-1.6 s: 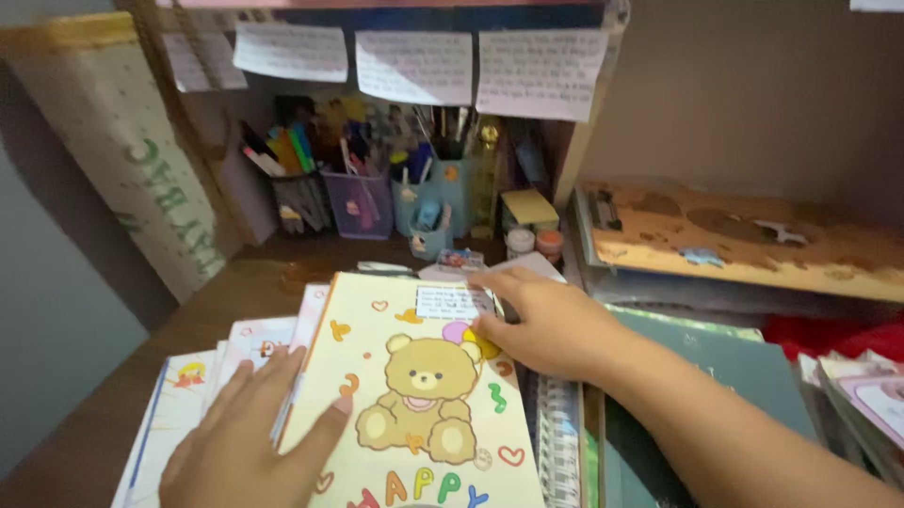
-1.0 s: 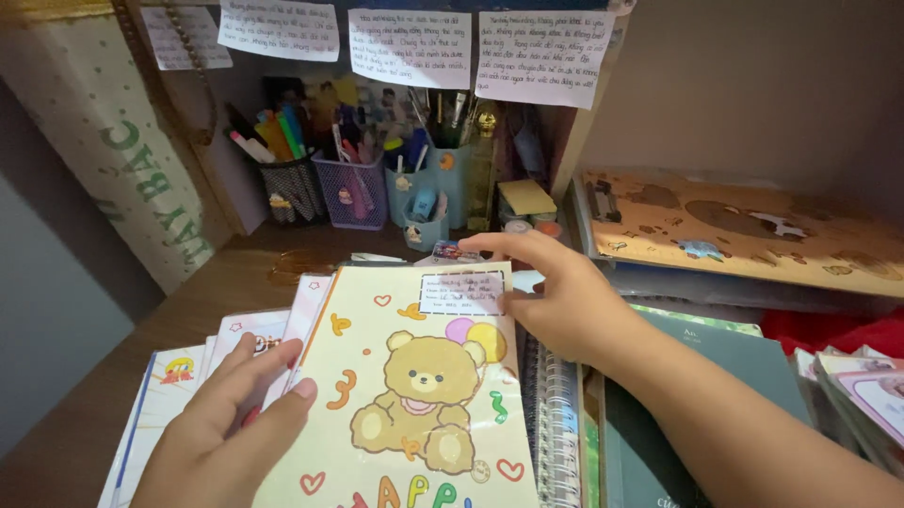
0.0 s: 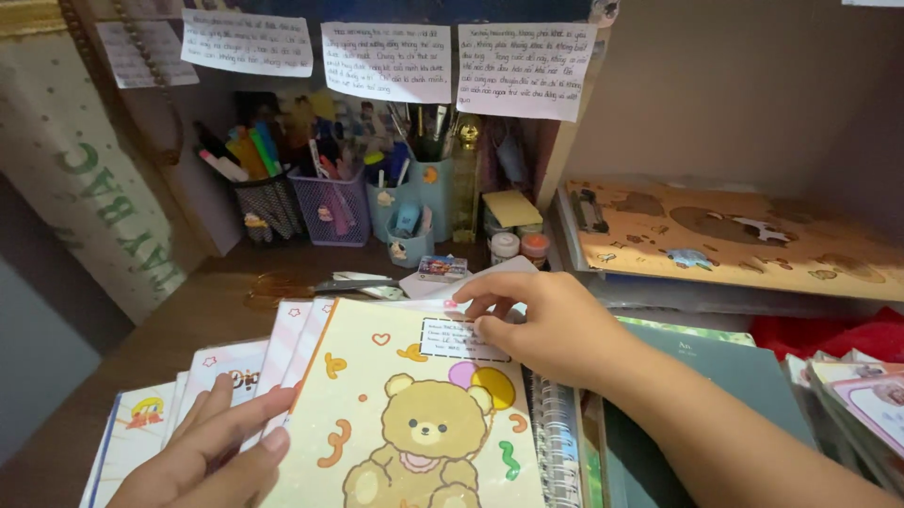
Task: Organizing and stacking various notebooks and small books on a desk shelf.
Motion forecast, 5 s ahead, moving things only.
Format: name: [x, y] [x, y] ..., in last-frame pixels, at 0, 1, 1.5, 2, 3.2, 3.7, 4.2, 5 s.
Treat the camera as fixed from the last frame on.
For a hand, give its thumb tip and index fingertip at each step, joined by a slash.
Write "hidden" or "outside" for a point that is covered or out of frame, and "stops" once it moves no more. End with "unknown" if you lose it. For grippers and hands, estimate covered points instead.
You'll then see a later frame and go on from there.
yellow teddy bear notebook: [412, 440] [420, 445] [421, 449] [417, 455] [415, 424] [416, 403] [412, 392] [434, 361]
left hand: [280, 448]/[293, 392] [351, 471]/[299, 377] [360, 467]/[303, 381] [356, 461]/[306, 384] [339, 436]/[292, 372] [340, 433]/[304, 399] [396, 391]/[338, 333] [420, 333]/[394, 333]
right hand: [482, 321]/[453, 309] [475, 332]/[448, 306] [466, 349]/[462, 314] [474, 334]/[463, 316] [483, 359]/[446, 332] [493, 335]/[455, 308] [509, 320]/[452, 298] [521, 277]/[458, 282]

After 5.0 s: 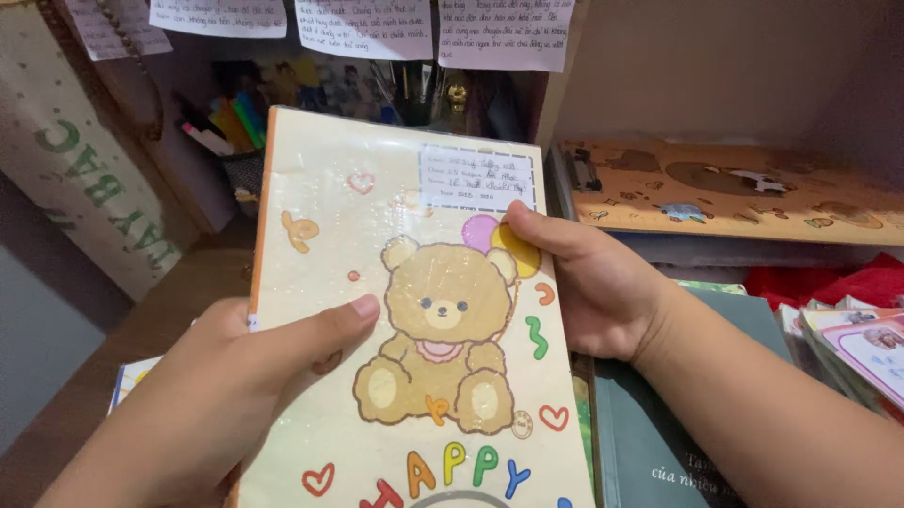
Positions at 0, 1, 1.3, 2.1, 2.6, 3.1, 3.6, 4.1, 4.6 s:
yellow teddy bear notebook: [410, 325] [385, 243] [376, 229] [355, 194] outside outside outside outside outside
left hand: [386, 296]/[368, 298] [347, 216]/[333, 241] [335, 205]/[335, 236] [290, 153]/[325, 180] outside outside outside outside outside
right hand: [495, 236]/[437, 245] [508, 226]/[446, 231] [494, 235]/[425, 231] [489, 233]/[412, 239] [708, 70]/[483, 106] outside outside outside outside

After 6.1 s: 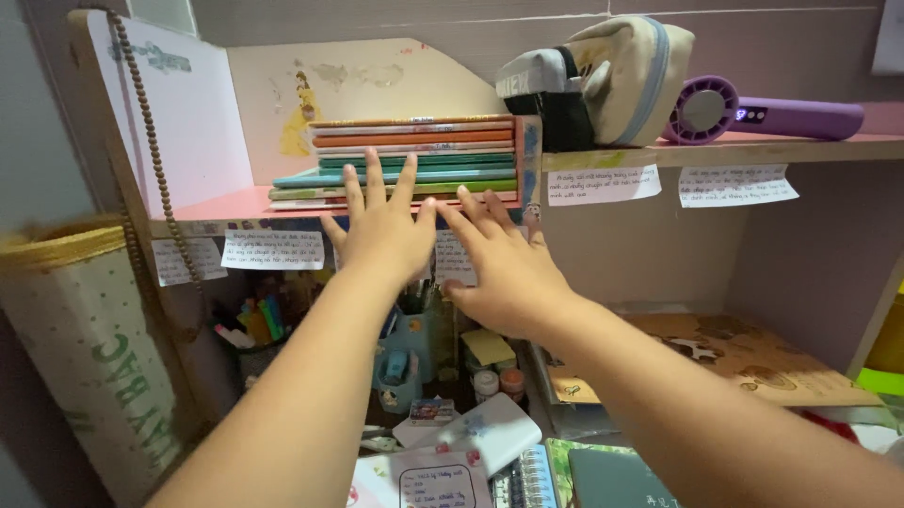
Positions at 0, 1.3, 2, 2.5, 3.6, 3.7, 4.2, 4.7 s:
pink red-bear notebook: [417, 483] outside outside outside outside outside outside outside
left hand: [430, 202]/[412, 161] outside/[372, 462] outside/[361, 459] [402, 507]/[363, 459] [374, 482]/[362, 444] [374, 480]/[360, 444] [353, 469]/[346, 430] [364, 492]/outside
right hand: [449, 293]/[440, 208] outside/[422, 469] [433, 488]/[441, 468] [436, 472]/[441, 460] [431, 473]/[423, 468] [430, 473]/[423, 471] [433, 464]/[424, 457] [442, 443]/[435, 435]

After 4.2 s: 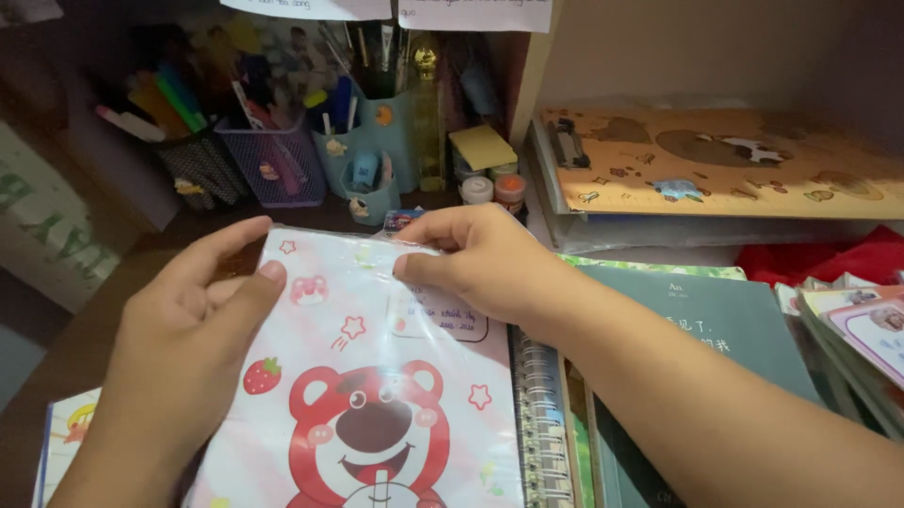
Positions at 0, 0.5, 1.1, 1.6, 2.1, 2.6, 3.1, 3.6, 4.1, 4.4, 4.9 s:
pink red-bear notebook: [370, 395] [362, 372] [299, 279] [217, 101] [312, 164] [318, 177] [261, 140] outside hidden hidden outside
left hand: [275, 272]/[270, 226] [293, 300]/[322, 322] [155, 219]/[194, 227] [43, 89]/[112, 34] [233, 148]/[283, 153] [263, 189]/[292, 175] [129, 51]/[209, 83] unknown
right hand: [396, 268]/[385, 261] [407, 240]/[399, 233] [392, 210]/[377, 197] [401, 27]/outside [444, 25]/[429, 1] [442, 179]/[403, 92] [426, 272]/[386, 204] [381, 78]/[354, 83] outside outside outside

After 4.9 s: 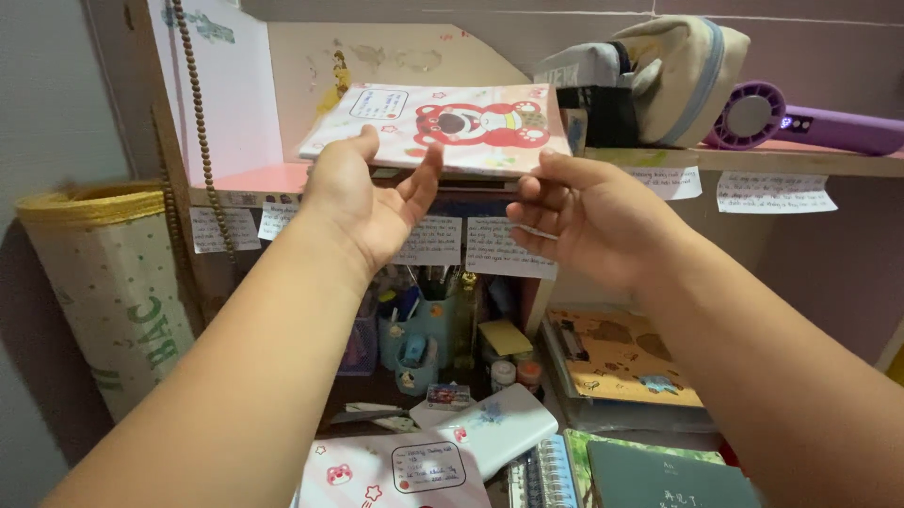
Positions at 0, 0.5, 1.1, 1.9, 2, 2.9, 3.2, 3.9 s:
pink red-bear notebook: [441, 124] [425, 67] [442, 73] [454, 95] [455, 93] [453, 96] [453, 96] hidden
pink red-bear notebook: [393, 473] [393, 473] [393, 473] [393, 473] [393, 473] [393, 473] [393, 473] outside
left hand: [359, 128]/[385, 154] [413, 72]/[364, 58] [442, 106]/[416, 60] [471, 170]/[455, 90] [468, 169]/[457, 90] [493, 228]/[483, 190] [453, 418]/[432, 371] [407, 506]/[385, 447]
right hand: [542, 157]/[533, 179] [533, 134]/[553, 71] [525, 146]/[545, 61] [544, 188]/[552, 124] [532, 191]/[544, 130] [531, 276]/[548, 224] [464, 401]/[481, 351] [432, 480]/[420, 435]

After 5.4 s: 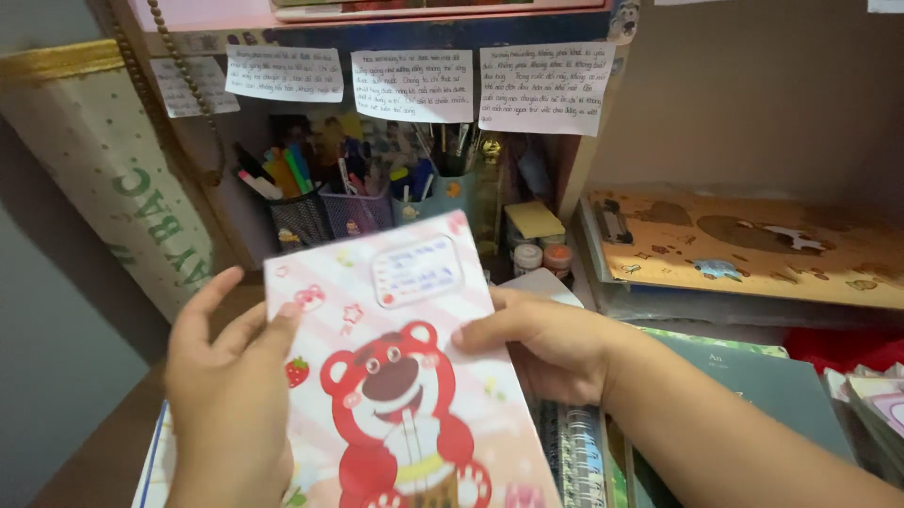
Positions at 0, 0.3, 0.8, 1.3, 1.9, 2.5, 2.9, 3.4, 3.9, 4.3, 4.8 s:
pink red-bear notebook: [395, 388] [406, 336] [452, 243] [477, 279] [513, 280] [634, 293] [697, 337] [641, 250] outside outside outside
left hand: [289, 310]/[238, 275] [283, 294]/[271, 269] [410, 336]/[406, 310] [419, 343]/[417, 311] [420, 335]/[429, 311] [440, 329]/[455, 318] [454, 308]/[449, 309] [428, 185]/[419, 210] outside/[346, 5] outside outside
right hand: [455, 347]/[426, 325] [466, 327]/[433, 295] [507, 254]/[496, 216] [539, 224]/[472, 223] [536, 230]/[500, 217] [568, 223]/[533, 229] [578, 222]/[526, 239] [599, 198]/[527, 205] [453, 302]/[386, 262] [434, 49]/[398, 41] outside

